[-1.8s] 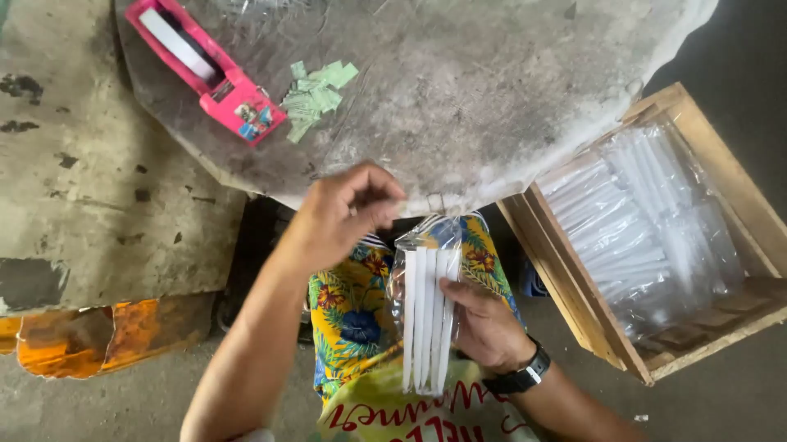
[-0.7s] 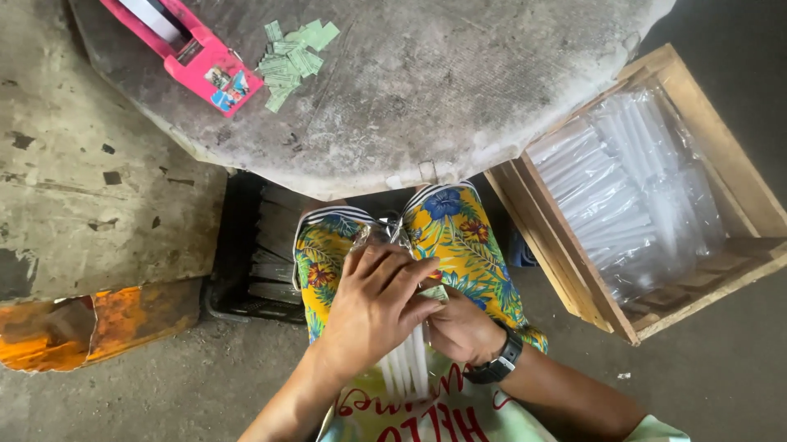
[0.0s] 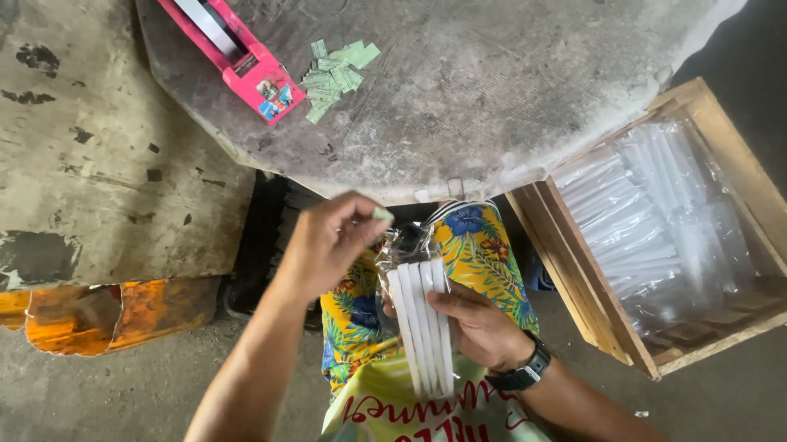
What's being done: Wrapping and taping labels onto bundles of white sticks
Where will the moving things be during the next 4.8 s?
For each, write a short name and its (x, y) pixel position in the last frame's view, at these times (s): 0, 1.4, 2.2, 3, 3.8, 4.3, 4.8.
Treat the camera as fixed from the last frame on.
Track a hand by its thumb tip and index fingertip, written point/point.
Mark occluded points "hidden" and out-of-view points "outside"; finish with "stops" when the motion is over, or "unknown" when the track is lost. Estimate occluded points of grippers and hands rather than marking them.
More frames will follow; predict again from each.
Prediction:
bundle of white sticks in clear plastic bag: (421, 319) (415, 326) (412, 336) (428, 329) (424, 326) (423, 337) (425, 328)
small green paper label: (382, 216) (382, 252) hidden (418, 296) (422, 300) (418, 316) (426, 309)
left hand: (387, 225)/(382, 226) (378, 259)/(368, 254) (388, 282)/(392, 277) (406, 296)/(423, 263) (385, 291)/(368, 244) (396, 297)/(397, 294) (371, 284)/(355, 235)
right hand: (431, 295)/(395, 292) (426, 314)/(405, 294) (434, 323)/(420, 300) (420, 311)/(396, 301) (429, 305)/(401, 300) (436, 308)/(396, 296) (435, 305)/(414, 301)

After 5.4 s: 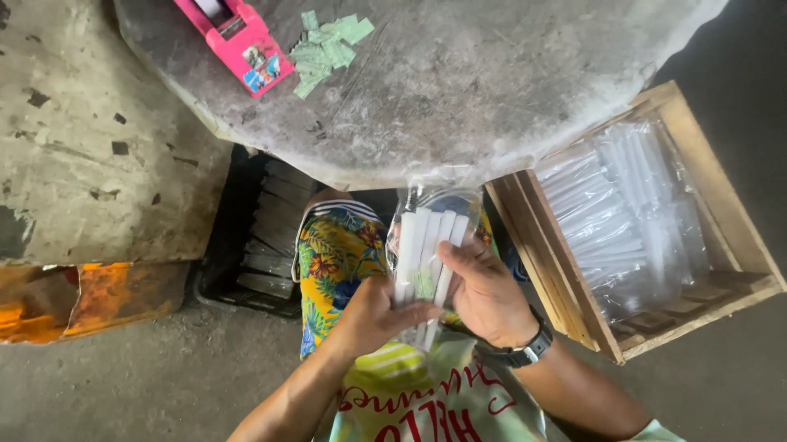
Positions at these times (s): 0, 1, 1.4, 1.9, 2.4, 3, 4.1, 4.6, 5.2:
bundle of white sticks in clear plastic bag: (427, 268) (379, 106) (374, 98) (377, 103) (380, 112) (375, 110) (378, 127) (373, 125) (369, 138)
left hand: (441, 306)/(398, 325) (364, 134)/(366, 140) (359, 131)/(365, 136) (366, 136)/(370, 134) (365, 146)/(369, 143) (363, 149)/(367, 146) (369, 163)/(355, 150) (334, 156)/(334, 161) (309, 161)/(310, 166)
right hand: (443, 231)/(430, 235) (453, 137)/(452, 127) (468, 123)/(470, 102) (459, 136)/(474, 65) (418, 159)/(436, 79) (415, 131)/(447, 66) (425, 142)/(423, 140) (420, 130)/(425, 134) (419, 135)/(402, 123)

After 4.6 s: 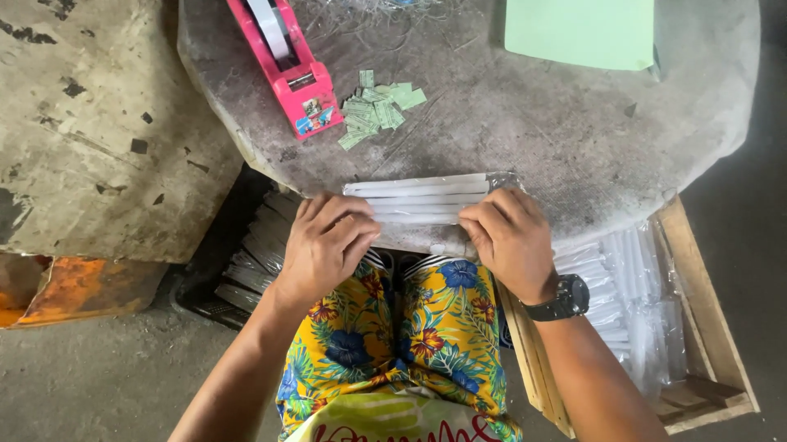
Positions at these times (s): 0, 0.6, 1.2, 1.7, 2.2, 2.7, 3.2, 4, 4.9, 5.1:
bundle of white sticks in clear plastic bag: (418, 201) (410, 211) (394, 222) (397, 221) (395, 225) (395, 231) (397, 237) (400, 236) (388, 238) (388, 238)
left hand: (378, 228)/(373, 229) (348, 223)/(348, 228) (327, 226)/(320, 234) (404, 285)/(399, 248) (355, 246)/(344, 233) (317, 220)/(312, 224) (274, 51)/(286, 67) (284, 199)/(284, 197) (343, 257)/(315, 233) (340, 249)/(337, 245)
right hand: (460, 214)/(463, 217) (457, 216)/(442, 201) (447, 217)/(427, 198) (447, 212)/(427, 192) (447, 215)/(427, 195) (449, 224)/(427, 200) (455, 227)/(431, 208) (455, 228)/(432, 209) (442, 227)/(419, 210) (440, 227)/(416, 211)

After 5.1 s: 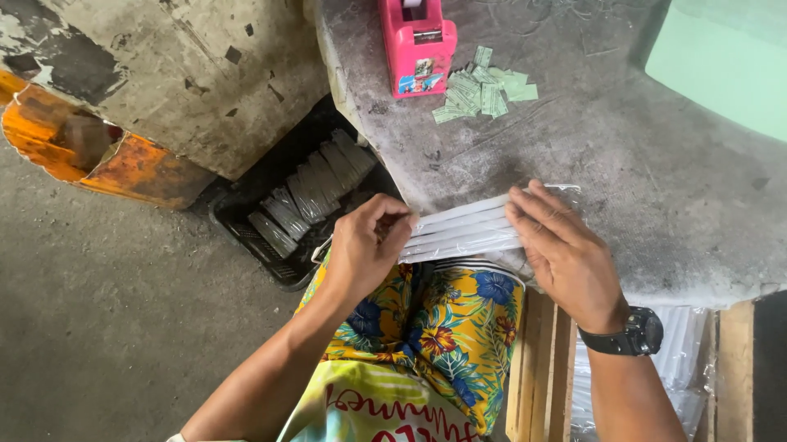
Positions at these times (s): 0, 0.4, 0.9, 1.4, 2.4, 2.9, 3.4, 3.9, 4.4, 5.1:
bundle of white sticks in clear plastic bag: (462, 227) (462, 229) (462, 229) (463, 213) (459, 212) (458, 207) (482, 212) (471, 247) (439, 272) (528, 220)
left hand: (410, 221)/(408, 216) (401, 209)/(389, 188) (417, 220)/(409, 257) (433, 224)/(427, 198) (447, 78)/(443, 68) (430, 169)/(430, 176) (469, 202)/(467, 202) (456, 240)/(449, 228) (464, 248)/(448, 253) (533, 299)/(536, 235)
right hand: (521, 235)/(502, 210) (522, 235)/(501, 208) (518, 232)/(500, 207) (516, 229)/(502, 202) (515, 225)/(506, 201) (514, 224)/(501, 198) (521, 222)/(503, 201) (500, 252)/(481, 231) (498, 258)/(475, 239) (586, 256)/(581, 229)

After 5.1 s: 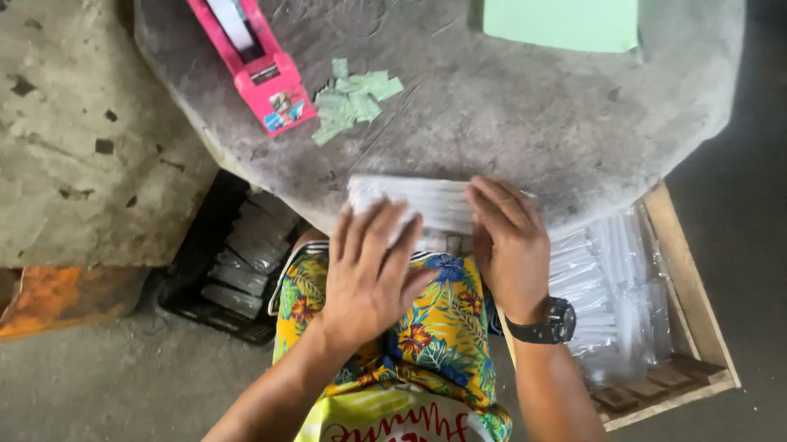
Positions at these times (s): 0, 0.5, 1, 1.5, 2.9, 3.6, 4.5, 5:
bundle of white sticks in clear plastic bag: (416, 204) (431, 184) (419, 186) (421, 179) (422, 181) (421, 170) (425, 172) (426, 163)
left hand: (442, 274)/(421, 216) (410, 256)/(407, 241) (394, 251)/(400, 251) (399, 247)/(397, 249) (403, 243)/(398, 248) (409, 246)/(401, 245) (408, 243)/(401, 246) (402, 233)/(409, 220)
right hand: (480, 214)/(466, 193) (476, 270)/(482, 228) (427, 293)/(449, 252) (411, 251)/(415, 243) (440, 245)/(435, 243) (413, 256)/(417, 247) (424, 244)/(431, 262) (415, 233)/(425, 235)

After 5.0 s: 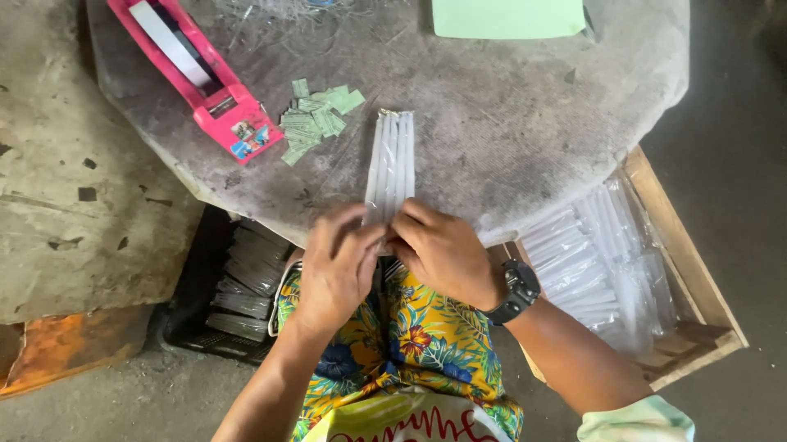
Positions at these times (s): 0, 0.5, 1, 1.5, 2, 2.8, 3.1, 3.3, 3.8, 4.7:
bundle of white sticks in clear plastic bag: (391, 169) (385, 165) (378, 174) (378, 179) (374, 194) (395, 235) (378, 226) (377, 213) (392, 147) (409, 144)
left hand: (376, 241)/(381, 227) (378, 237)/(372, 242) (380, 241)/(374, 222) (384, 257)/(372, 258) (385, 270)/(373, 269) (395, 318)/(366, 268) (383, 307)/(353, 225) (383, 298)/(368, 232) (187, 116)/(168, 115) (238, 144)/(233, 135)
right hand: (391, 239)/(401, 239) (394, 234)/(392, 231) (390, 241)/(397, 240) (391, 258)/(397, 250) (401, 256)/(402, 255) (400, 281)/(391, 290) (381, 307)/(376, 302) (387, 302)/(386, 302) (398, 227)/(400, 225) (394, 224)/(399, 208)

